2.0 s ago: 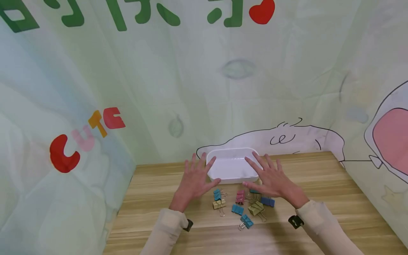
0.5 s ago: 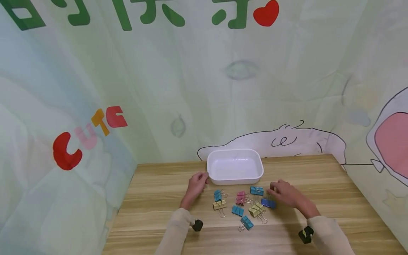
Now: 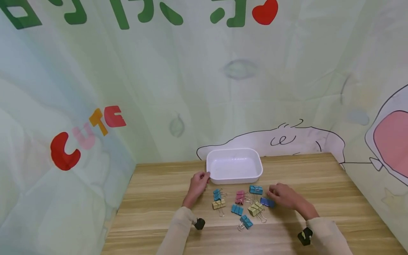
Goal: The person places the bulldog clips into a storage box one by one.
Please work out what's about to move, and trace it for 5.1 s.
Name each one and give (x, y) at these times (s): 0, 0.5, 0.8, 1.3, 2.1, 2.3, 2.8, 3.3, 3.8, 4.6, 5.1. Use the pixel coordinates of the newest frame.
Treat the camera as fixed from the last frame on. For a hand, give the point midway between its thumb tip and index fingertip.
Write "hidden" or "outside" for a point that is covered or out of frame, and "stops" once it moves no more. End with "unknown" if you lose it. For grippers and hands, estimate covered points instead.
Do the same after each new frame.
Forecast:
dark blue bulldog clip: (267, 203) (271, 200) (270, 188) (254, 173) (234, 165) stops
teal bulldog clip: (256, 190) (256, 190) (256, 190) (256, 190) (256, 190) (256, 190) (256, 190) (256, 190) (254, 188) (264, 190) (264, 178)
right hand: (258, 193) (262, 191) (261, 182) (246, 168) (240, 162) (243, 164) (247, 178) (249, 189) (249, 190) (259, 183) (258, 171)

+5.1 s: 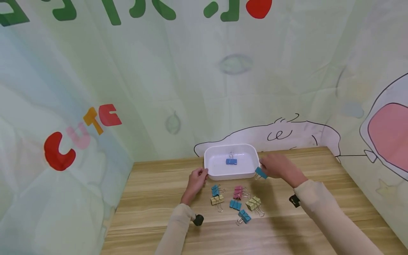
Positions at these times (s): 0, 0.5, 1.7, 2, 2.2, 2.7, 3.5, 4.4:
teal bulldog clip: (261, 173) (254, 163) (241, 164) stops
right hand: (255, 167) (248, 156) (244, 155) (247, 165) (249, 171) (251, 192) (251, 205) (253, 201)

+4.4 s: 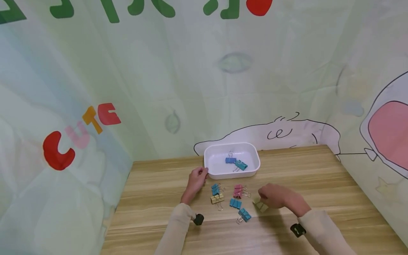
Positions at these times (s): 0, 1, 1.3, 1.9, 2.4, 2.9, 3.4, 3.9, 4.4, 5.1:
yellow bulldog clip: (260, 205) (244, 167) (240, 164) (219, 166) stops
pink bulldog clip: (238, 191) (238, 191) (238, 191) (238, 191) (238, 191) (238, 191) (241, 189) (246, 190) (246, 185) (240, 170)
right hand: (254, 200) (236, 162) (233, 158) (229, 160) (235, 174) (238, 189) (238, 187) (242, 189) (240, 181) (233, 165)

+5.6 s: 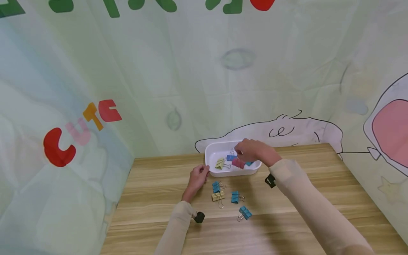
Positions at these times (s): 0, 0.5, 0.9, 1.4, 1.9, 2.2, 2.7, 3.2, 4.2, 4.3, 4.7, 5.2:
teal bulldog clip: (235, 198) (235, 198) (235, 198) (235, 198) (235, 198) (236, 198) (234, 198) (236, 195) (246, 164) (245, 164) (245, 162) (247, 165)
right hand: (231, 157) (231, 155) (232, 162) (234, 179) (234, 190) (232, 197) (232, 197) (231, 192) (238, 162) (237, 160) (237, 155) (237, 159)

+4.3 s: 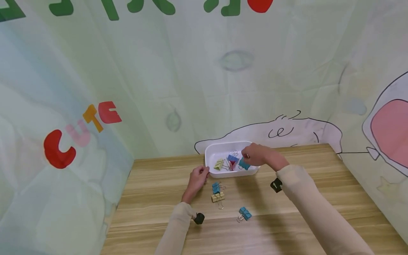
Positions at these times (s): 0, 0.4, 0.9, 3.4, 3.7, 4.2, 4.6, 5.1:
teal bulldog clip: (245, 213) (245, 213) (245, 213) (244, 189) (237, 175) (229, 165) (227, 169) (227, 169)
right hand: (236, 161) (236, 156) (237, 160) (236, 181) (227, 168) (223, 159) (216, 155) (225, 154)

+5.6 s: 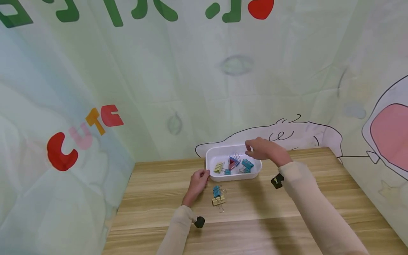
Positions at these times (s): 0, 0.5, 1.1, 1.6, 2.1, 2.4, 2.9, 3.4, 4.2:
teal bulldog clip: (217, 191) (217, 191) (217, 191) (217, 191) (217, 191) (217, 191) hidden hidden (227, 179)
left hand: (202, 172) (202, 172) (202, 172) (202, 172) (204, 175) (209, 182) (215, 188) (215, 187) (216, 175)
right hand: (239, 154) (247, 155) (253, 160) (252, 166) stops

